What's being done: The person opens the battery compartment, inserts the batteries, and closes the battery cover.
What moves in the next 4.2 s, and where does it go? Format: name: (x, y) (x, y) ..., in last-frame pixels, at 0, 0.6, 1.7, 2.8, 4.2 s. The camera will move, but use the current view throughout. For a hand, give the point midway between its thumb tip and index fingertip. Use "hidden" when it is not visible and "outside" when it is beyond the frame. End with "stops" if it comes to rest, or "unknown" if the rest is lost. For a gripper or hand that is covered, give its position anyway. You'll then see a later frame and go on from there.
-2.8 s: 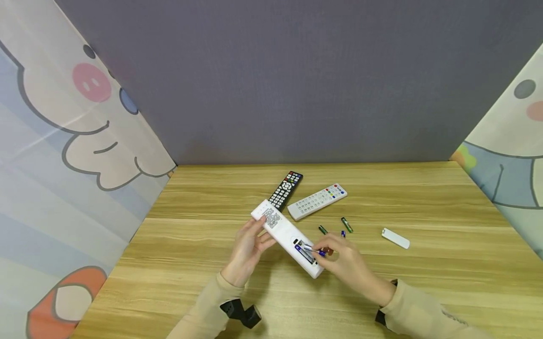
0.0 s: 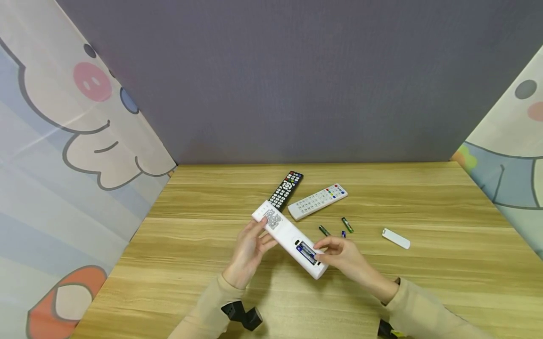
right hand: (316, 259) (318, 259) (364, 241) (389, 234) (388, 238)

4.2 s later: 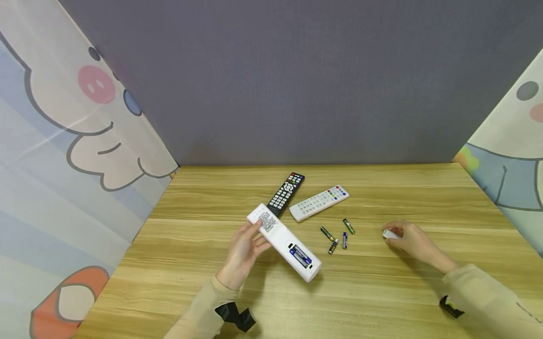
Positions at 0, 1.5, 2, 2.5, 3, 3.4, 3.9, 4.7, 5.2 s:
white remote with QR label: (284, 242) (288, 241) (291, 241) stops
blue battery: (303, 254) (307, 253) (310, 253) (312, 252) (314, 249) (312, 247) (309, 244) hidden hidden
white battery cover: (393, 235) (364, 233) (350, 236) (336, 241) (324, 242) (320, 243) (318, 245) (313, 250) (312, 255)
left hand: (260, 224) (264, 222) (266, 222) (269, 221) stops
right hand: (389, 239) (363, 234) (347, 236) (335, 242) (321, 247) (318, 248) (315, 251) (308, 255) (304, 260)

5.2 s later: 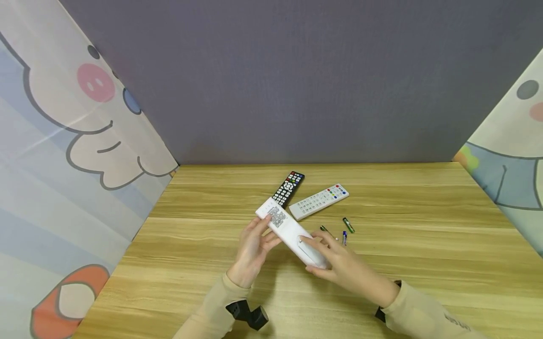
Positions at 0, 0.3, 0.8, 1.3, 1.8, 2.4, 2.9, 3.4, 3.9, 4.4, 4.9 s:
white remote with QR label: (293, 236) (292, 236) (292, 237) (294, 235) (294, 238) (293, 237) (291, 240) (282, 240) (264, 238) (242, 228) (221, 224)
left hand: (270, 218) (268, 218) (269, 219) (270, 218) (273, 219) (277, 219) (277, 220) (271, 220) (256, 218) (242, 213) (226, 211)
right hand: (303, 258) (305, 263) (305, 263) (307, 261) (307, 260) (307, 258) (303, 261) (316, 264) (344, 253) (362, 251) (369, 248)

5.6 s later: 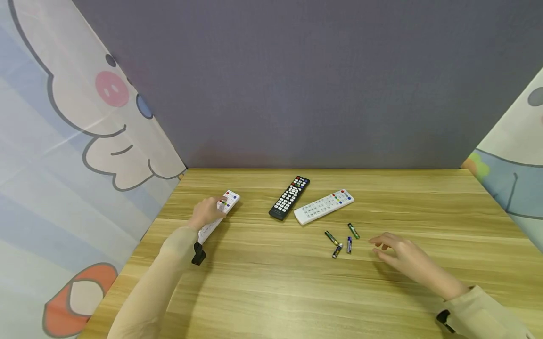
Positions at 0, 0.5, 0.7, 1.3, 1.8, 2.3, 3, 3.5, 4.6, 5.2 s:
left hand: (222, 209) (219, 208) (219, 208) (220, 211) (221, 205) (239, 196) (273, 195) (289, 198) stops
right hand: (376, 250) (377, 251) (378, 250) (377, 250) (378, 250) (378, 251) (373, 251) (363, 248) (348, 242) (336, 242)

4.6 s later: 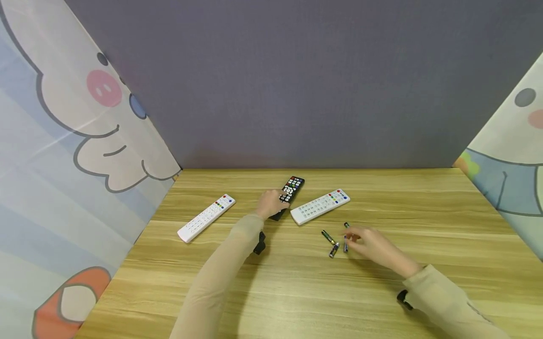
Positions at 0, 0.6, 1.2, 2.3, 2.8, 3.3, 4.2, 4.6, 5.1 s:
black remote: (286, 198) (287, 195) (289, 190) (293, 191) (297, 194) (300, 197) (297, 212) (299, 216) (298, 222)
left hand: (288, 201) (288, 197) (285, 194) (288, 198) (293, 203) (297, 205) (277, 198) (273, 204) (273, 204)
right hand: (345, 242) (334, 241) (323, 238) (313, 228) (312, 227) (313, 227) (319, 240) (320, 247) (319, 250)

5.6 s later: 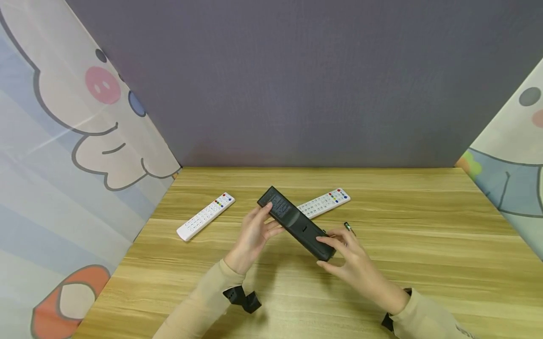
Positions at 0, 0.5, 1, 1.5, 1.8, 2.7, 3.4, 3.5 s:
right hand: (317, 256) (315, 255) (310, 251) (306, 250) (307, 252) (312, 248) (319, 245) (319, 244)

